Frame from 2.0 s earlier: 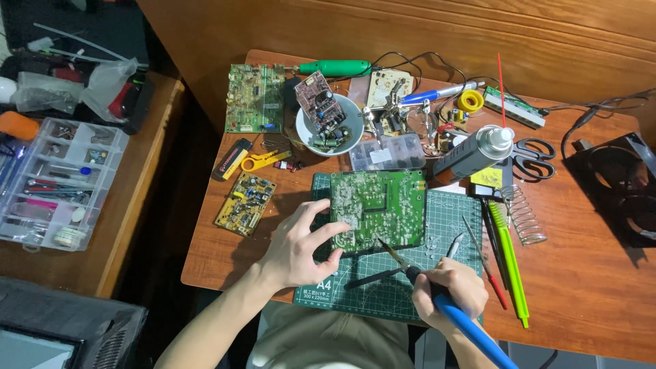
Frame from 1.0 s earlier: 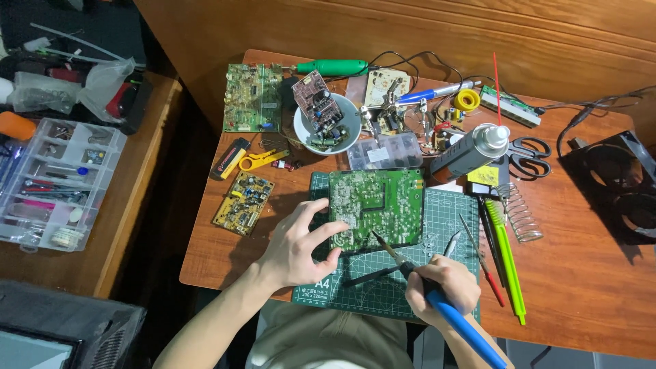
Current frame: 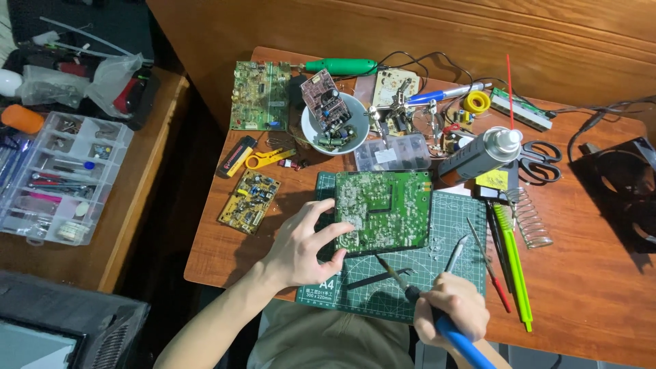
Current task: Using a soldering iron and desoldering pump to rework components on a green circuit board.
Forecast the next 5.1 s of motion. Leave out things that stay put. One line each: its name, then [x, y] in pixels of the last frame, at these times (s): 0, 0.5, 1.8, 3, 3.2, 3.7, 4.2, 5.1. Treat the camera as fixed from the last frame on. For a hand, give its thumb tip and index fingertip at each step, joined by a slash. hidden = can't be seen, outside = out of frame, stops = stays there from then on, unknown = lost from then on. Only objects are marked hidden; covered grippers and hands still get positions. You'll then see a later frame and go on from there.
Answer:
blue-handled soldering iron: [442, 321] [433, 316] [429, 315] [433, 313] [436, 315] [433, 313] [435, 313] [440, 314]
right hand: [423, 305]/[421, 308] [412, 293]/[412, 297] [413, 289]/[409, 296] [415, 288]/[415, 296] [418, 289]/[419, 297] [417, 287]/[416, 296] [418, 285]/[418, 296] [421, 288]/[422, 296]

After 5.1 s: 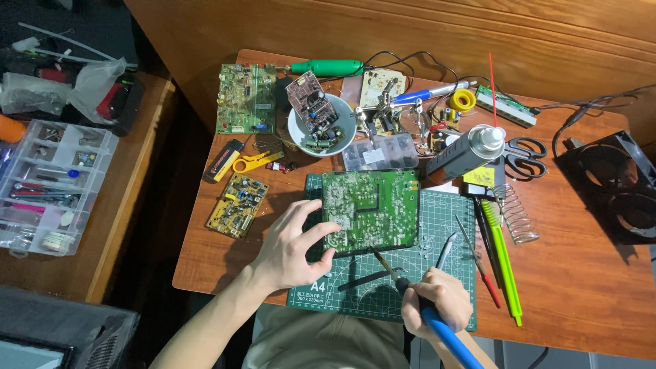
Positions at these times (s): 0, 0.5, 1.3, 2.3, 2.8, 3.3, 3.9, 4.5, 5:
blue-handled soldering iron: [428, 313] [435, 316] [471, 297] [445, 309] [440, 310] [444, 307] [446, 306] [439, 308] [438, 309]
left hand: [331, 249]/[335, 228] [329, 248]/[340, 223] [345, 249]/[341, 224] [342, 248]/[345, 222] stops
right hand: [409, 287]/[411, 295] [415, 290]/[415, 297] [458, 272]/[453, 264] [430, 279]/[433, 289] [421, 280]/[424, 292] [424, 276]/[431, 287] [427, 276]/[432, 286] [419, 278]/[424, 288] [419, 278]/[424, 290]

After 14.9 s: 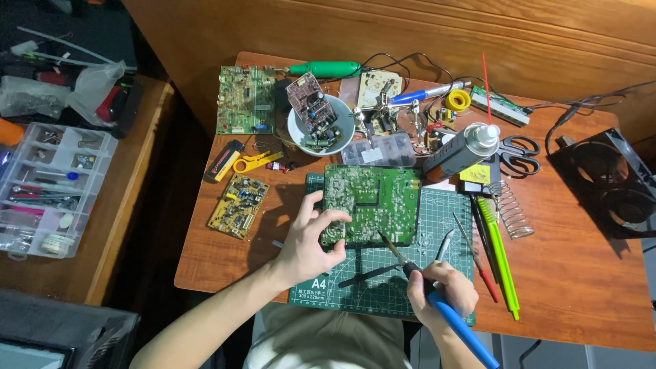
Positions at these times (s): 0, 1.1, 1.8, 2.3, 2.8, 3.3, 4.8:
left hand: [341, 243]/[346, 223] [341, 243]/[341, 202] [341, 242]/[342, 203] [341, 242]/[345, 219] stops

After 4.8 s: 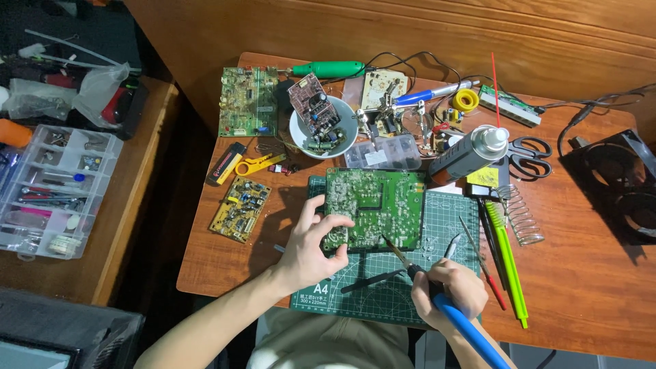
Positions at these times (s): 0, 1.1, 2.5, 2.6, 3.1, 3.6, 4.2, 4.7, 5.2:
right hand: [420, 272]/[425, 280] [424, 272]/[430, 283] [422, 273]/[425, 282] [421, 273]/[427, 284] [423, 272]/[429, 283] [422, 270]/[426, 282] [422, 271]/[429, 284] [425, 272]/[435, 296] [424, 271]/[431, 291]

